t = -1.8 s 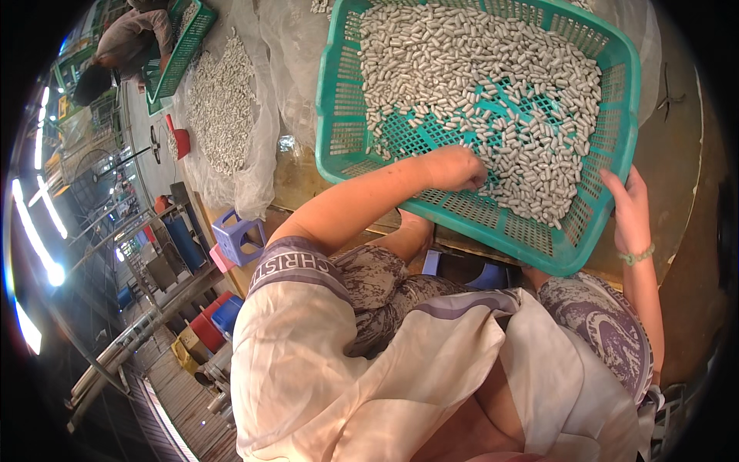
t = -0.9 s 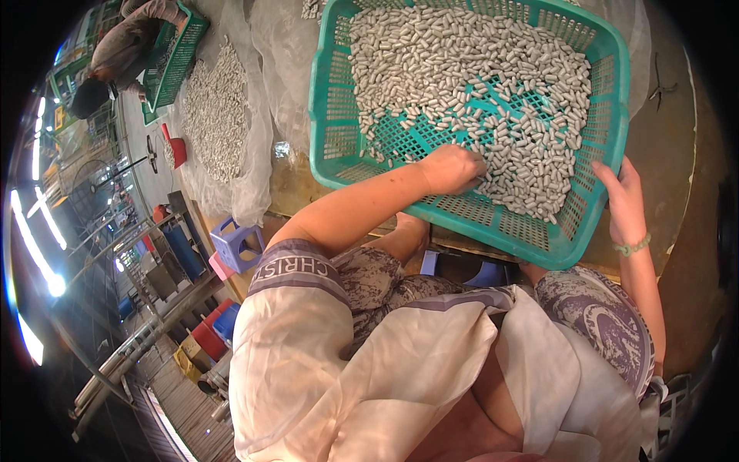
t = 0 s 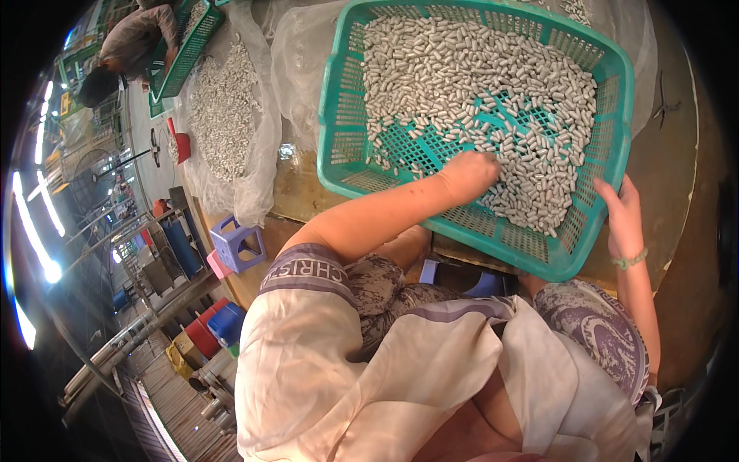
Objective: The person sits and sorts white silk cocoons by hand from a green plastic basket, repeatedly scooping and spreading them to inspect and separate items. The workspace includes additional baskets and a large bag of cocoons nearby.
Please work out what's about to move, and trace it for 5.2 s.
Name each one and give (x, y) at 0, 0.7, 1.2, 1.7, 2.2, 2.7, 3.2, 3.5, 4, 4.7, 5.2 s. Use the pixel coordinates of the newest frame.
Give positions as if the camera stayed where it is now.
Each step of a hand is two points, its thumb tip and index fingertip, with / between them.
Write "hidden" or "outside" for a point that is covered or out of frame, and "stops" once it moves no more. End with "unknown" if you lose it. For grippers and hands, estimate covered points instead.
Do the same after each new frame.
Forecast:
left hand: (490, 180)/(484, 174) (451, 127)/(451, 127) (448, 120)/(445, 121) (448, 123)/(449, 121) (444, 133)/(442, 129) (470, 137)/(473, 133) (470, 135)/(472, 132) (495, 114)/(495, 110) (490, 125)/(490, 123) (509, 128)/(509, 125) (500, 124)/(497, 118)

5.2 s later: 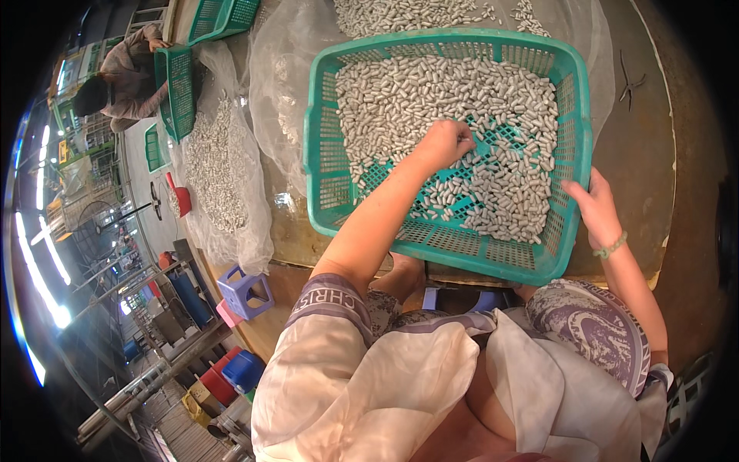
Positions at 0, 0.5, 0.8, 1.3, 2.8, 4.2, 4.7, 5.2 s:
left hand: (471, 147)/(468, 142) (476, 136)/(476, 138) (500, 140)/(500, 138) (500, 142)/(497, 143) (470, 155)/(480, 142) (462, 223)/(463, 218) (468, 232)/(470, 227) (477, 220)/(478, 217)

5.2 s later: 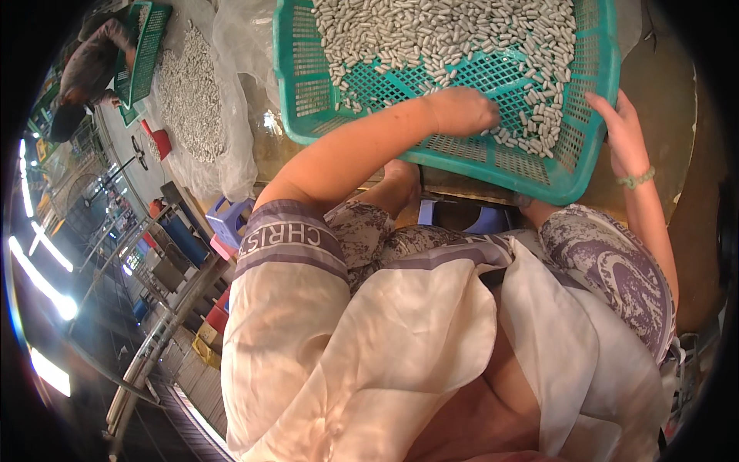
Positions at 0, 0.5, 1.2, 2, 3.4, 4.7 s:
green plastic basket of white cocoons: (445, 58) (445, 51) (440, 39) (459, 65) stops
left hand: (480, 126)/(481, 122) outside (295, 49)/(280, 43) (326, 117)/(308, 112) (537, 131)/(559, 115) (477, 100)/(479, 91)
right hand: (589, 91)/(585, 87) (592, 90)/(586, 82) (602, 77)/(605, 73) (619, 75)/(619, 71) (623, 91)/(623, 87) (617, 85)/(618, 83)

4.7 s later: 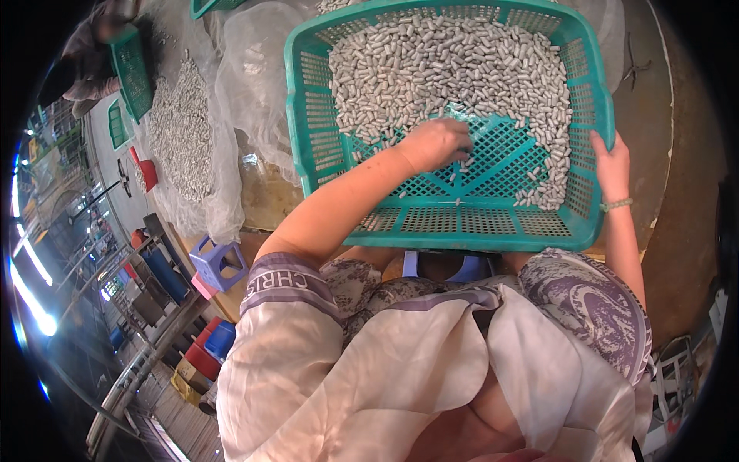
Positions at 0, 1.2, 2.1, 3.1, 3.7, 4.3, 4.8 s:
green plastic basket of white cocoons: (450, 118) (457, 114) stops
left hand: (463, 156)/(465, 146) (485, 181)/(493, 181) (517, 196)/(516, 188) (537, 172)/(536, 165) (535, 165)/(538, 159) (537, 179)/(536, 173) (548, 200)/(552, 197)

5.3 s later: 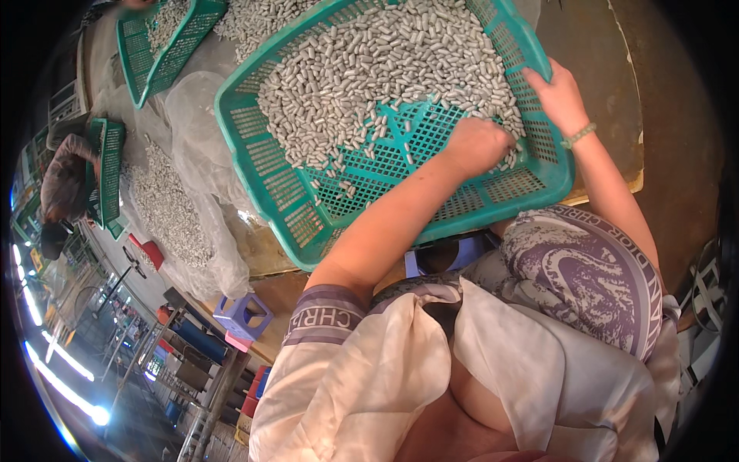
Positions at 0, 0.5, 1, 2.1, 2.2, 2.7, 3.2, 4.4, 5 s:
left hand: (503, 150)/(504, 147) (502, 150)/(505, 146) (496, 147)/(494, 140) (474, 158)/(473, 147) (478, 162)/(477, 151) (461, 173)/(466, 165) (459, 144)/(454, 137) (353, 118)/(316, 97) (380, 119)/(381, 88)

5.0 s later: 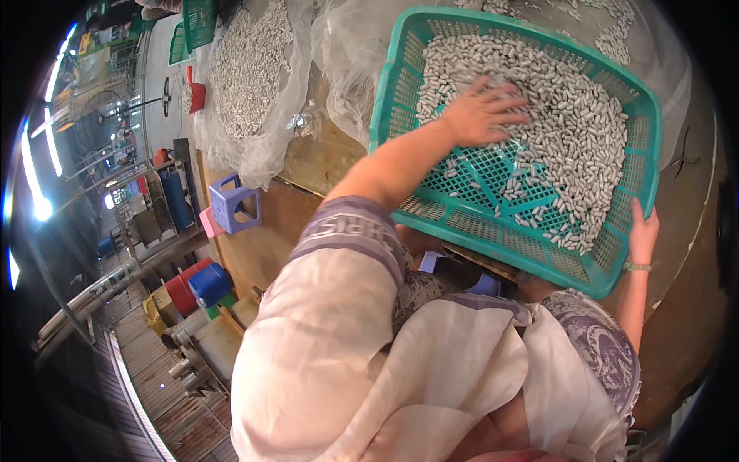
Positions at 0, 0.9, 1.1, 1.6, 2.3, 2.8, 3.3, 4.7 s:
left hand: (511, 140)/(531, 120) (475, 176)/(472, 169) (440, 161)/(435, 146) (423, 158)/(420, 154) (431, 167)/(429, 165) (431, 157)/(434, 154) (417, 169)/(417, 169) (416, 167)/(414, 164)

